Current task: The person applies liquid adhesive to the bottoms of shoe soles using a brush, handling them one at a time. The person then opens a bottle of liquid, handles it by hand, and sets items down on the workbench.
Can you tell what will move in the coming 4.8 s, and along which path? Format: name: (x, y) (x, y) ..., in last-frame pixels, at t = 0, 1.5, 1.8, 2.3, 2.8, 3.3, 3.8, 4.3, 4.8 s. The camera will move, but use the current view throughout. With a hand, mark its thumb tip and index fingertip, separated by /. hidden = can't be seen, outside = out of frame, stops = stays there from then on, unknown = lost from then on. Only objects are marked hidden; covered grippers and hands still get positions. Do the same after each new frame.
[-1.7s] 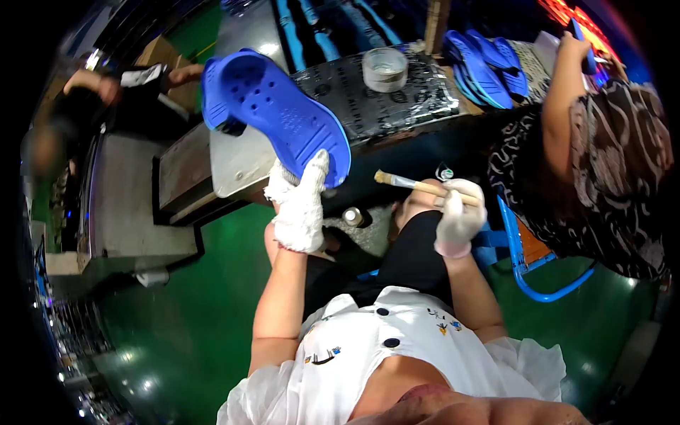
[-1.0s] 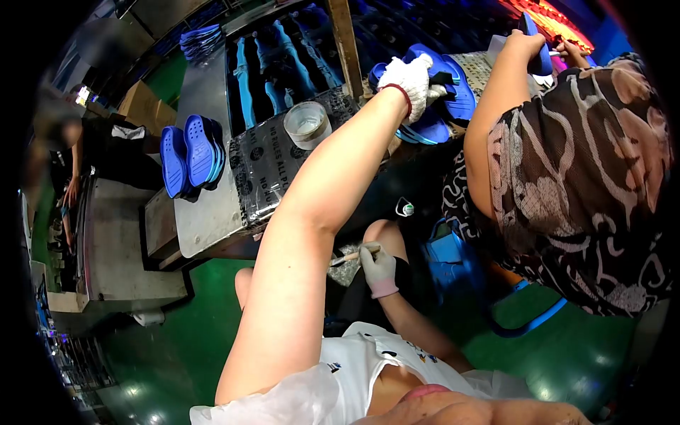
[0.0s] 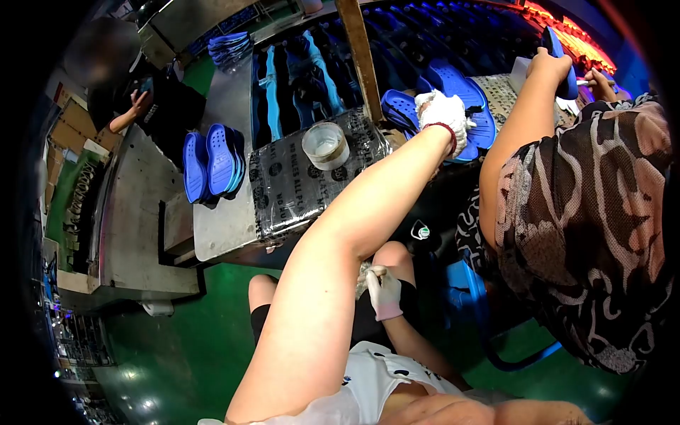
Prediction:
wooden-handled brush: (369, 271) (351, 282) (344, 279) (278, 285) (248, 305) (236, 281) (234, 285) (240, 281) (247, 253)
blue shoe sole: (194, 167) (194, 167) (190, 185) (174, 250) (185, 256) (189, 245) (191, 246) (191, 251) (200, 256)
left hand: (459, 102)/(452, 100) (189, 198)/(189, 205) (187, 211)/(188, 216) (195, 276)/(189, 275) (211, 292)/(197, 288) (213, 273)/(200, 272) (215, 275)/(203, 274) (216, 280)/(204, 279) (227, 289)/(207, 281)
right hand: (367, 274)/(366, 272) (363, 271)/(364, 270) (352, 268)/(353, 269) (294, 291)/(289, 282) (261, 308)/(251, 306) (246, 287)/(236, 283) (243, 290)/(232, 287) (253, 287)/(242, 281) (248, 277)/(249, 257)

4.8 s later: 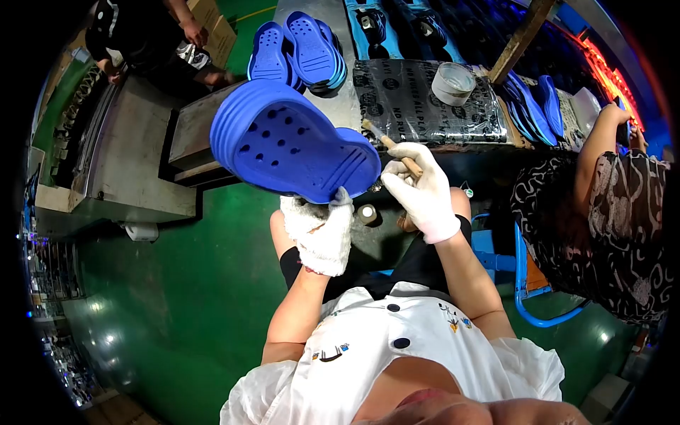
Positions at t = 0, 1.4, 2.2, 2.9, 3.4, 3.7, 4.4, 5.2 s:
wooden-handled brush: (393, 148) hidden (491, 89) (480, 106) (434, 153) (436, 150) (427, 199) (428, 194)
blue shoe sole: (295, 143) (538, 104) (538, 104) (538, 104) (538, 104) (538, 104) (538, 104) hidden
blue shoe sole: (311, 48) (311, 48) (308, 48) (288, 62) (343, 74) (340, 83) (440, 84) (548, 92)
left hand: (341, 190)/(310, 175) (542, 102)/(516, 84) (308, 66)/(284, 64) (325, 98)/(303, 83) (367, 128)/(350, 123) (366, 134)/(349, 131) (452, 124)/(437, 116) (447, 64)/(454, 51)
right hand: (386, 177)/(390, 154) (409, 224)/(405, 215) (505, 97)/(504, 91) (496, 110)/(497, 104) (450, 155)/(451, 148) (455, 151)/(453, 142) (444, 192)/(438, 194) (445, 182)/(440, 185)

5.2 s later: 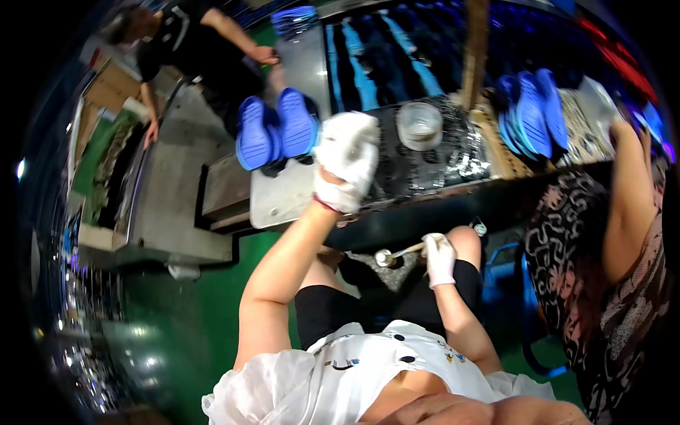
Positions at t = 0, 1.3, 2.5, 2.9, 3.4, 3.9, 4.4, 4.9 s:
wooden-handled brush: (410, 250) (349, 262) (410, 252) (410, 257) (413, 256) (409, 257) (404, 260) (355, 287)
blue shoe sole: (253, 133) (243, 224) (319, 178) (541, 115) stops
blue shoe sole: (297, 122) (297, 122) (297, 122) (297, 122) (297, 122) (289, 134) (265, 158) (278, 196)
left hand: (368, 137)/(369, 121) (296, 238)/(278, 230) (356, 222)/(342, 204) (534, 143)/(512, 144) (352, 143)/(345, 125) (292, 180)/(287, 176) (275, 206)/(269, 189) (305, 243)/(294, 230)
right hand: (427, 237)/(424, 239) (366, 269)/(356, 263) (427, 253)/(425, 249) (420, 252)/(421, 249) (420, 249)/(420, 249) (419, 250)/(420, 250) (416, 255)/(415, 253) (372, 295)/(365, 296)

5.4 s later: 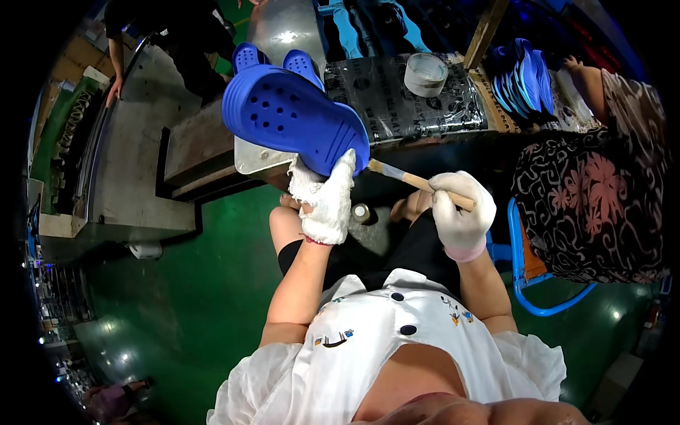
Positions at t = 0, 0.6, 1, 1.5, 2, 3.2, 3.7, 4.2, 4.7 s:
wooden-handled brush: (422, 184) (420, 186) (427, 187) (443, 182) (414, 198) (415, 203) stops
blue shoe sole: (297, 119) (306, 122) (308, 119) (334, 106) (509, 91) (523, 75) (522, 82) stops
blue shoe sole: (249, 56) (249, 56) (249, 56) (249, 56) (249, 56) (249, 56) (256, 70) (225, 65) (258, 130)
left hand: (348, 152)/(333, 144) (360, 155)/(339, 146) (360, 154)/(338, 143) (377, 153)/(352, 127) (524, 119)/(510, 91) (527, 120)/(544, 101) (251, 77)/(234, 85) (230, 85)/(233, 96) (268, 152)/(254, 139)
right hand: (430, 190)/(432, 183) (435, 188)/(434, 183) (438, 188)/(439, 184) (461, 187)/(459, 181) (424, 195)/(422, 193) (420, 193)/(416, 193) (420, 191)/(417, 194) (421, 194)/(418, 197) (420, 198)/(419, 199)

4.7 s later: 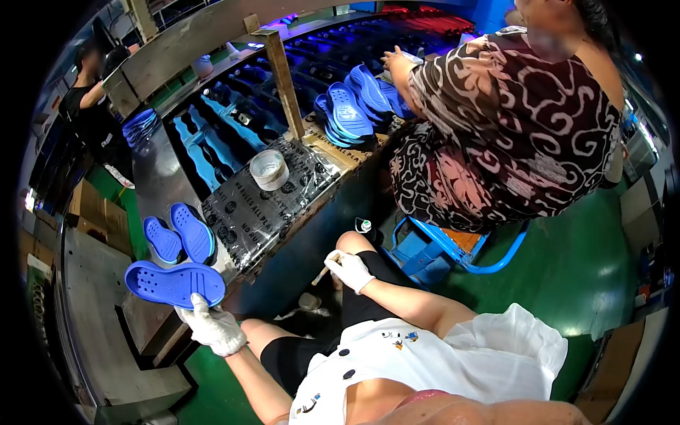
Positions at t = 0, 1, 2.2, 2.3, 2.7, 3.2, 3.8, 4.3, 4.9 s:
wooden-handled brush: (325, 271) (319, 272) (323, 272) (322, 272) (322, 272) (317, 271) (286, 288) (280, 293) (279, 299)
blue shoe sole: (175, 284) (209, 278) (225, 276) (227, 276) (229, 277) (213, 290) (198, 301) (202, 293) (203, 297)
left hand: (190, 296)/(179, 291) (233, 290)/(217, 287) (247, 290)/(230, 286) (249, 290)/(231, 286) (252, 288)/(235, 286) (238, 297)/(219, 298) (225, 310)/(212, 313) (234, 307)/(223, 311) (235, 307)/(222, 310)
right hand: (327, 262)/(329, 263) (319, 265)/(322, 265) (322, 264)/(324, 267) (322, 265)/(325, 268) (322, 265)/(324, 266) (323, 265)/(322, 263) (303, 286)/(294, 282) (293, 289)/(285, 288) (292, 298)/(283, 298)

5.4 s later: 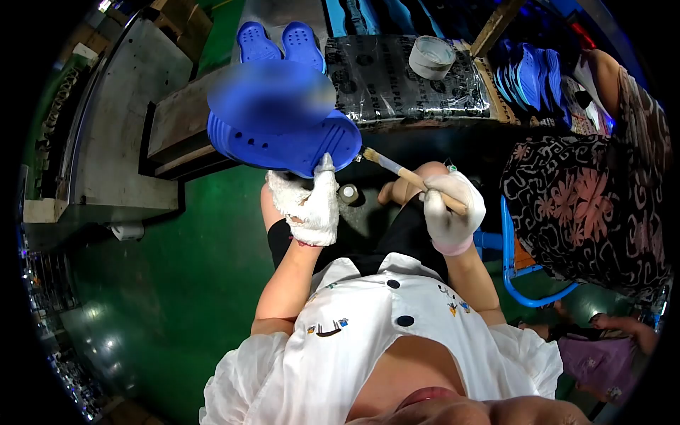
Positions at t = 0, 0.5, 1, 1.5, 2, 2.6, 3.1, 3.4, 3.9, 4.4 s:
wooden-handled brush: (413, 180) (424, 175) (478, 57) (477, 42) (500, 62) (479, 113) (439, 159) (432, 157) (419, 171) (435, 170)
blue shoe sole: (285, 121) (340, 66) (352, 66) stops
blue shoe sole: (303, 49) (303, 49) (303, 49) (306, 48) (294, 99) (260, 100) (264, 120) (272, 115) (271, 119) (271, 134)
left hand: (327, 154)/(298, 148) (337, 91)/(314, 78) (302, 93)/(294, 77) (288, 96)/(287, 76) (276, 129)/(272, 128) (319, 119)/(297, 99) (336, 129)/(308, 129) (342, 132)/(316, 131) (349, 138)/(311, 123) (348, 144)/(316, 133)
right hand: (426, 189)/(427, 182) (444, 181)/(441, 174) (491, 64)/(493, 59) (478, 43)/(479, 43) (503, 71)/(509, 64) (494, 128)/(495, 117) (460, 169)/(463, 155) (444, 167)/(448, 155) (436, 175)/(438, 169) (442, 177)/(450, 169)

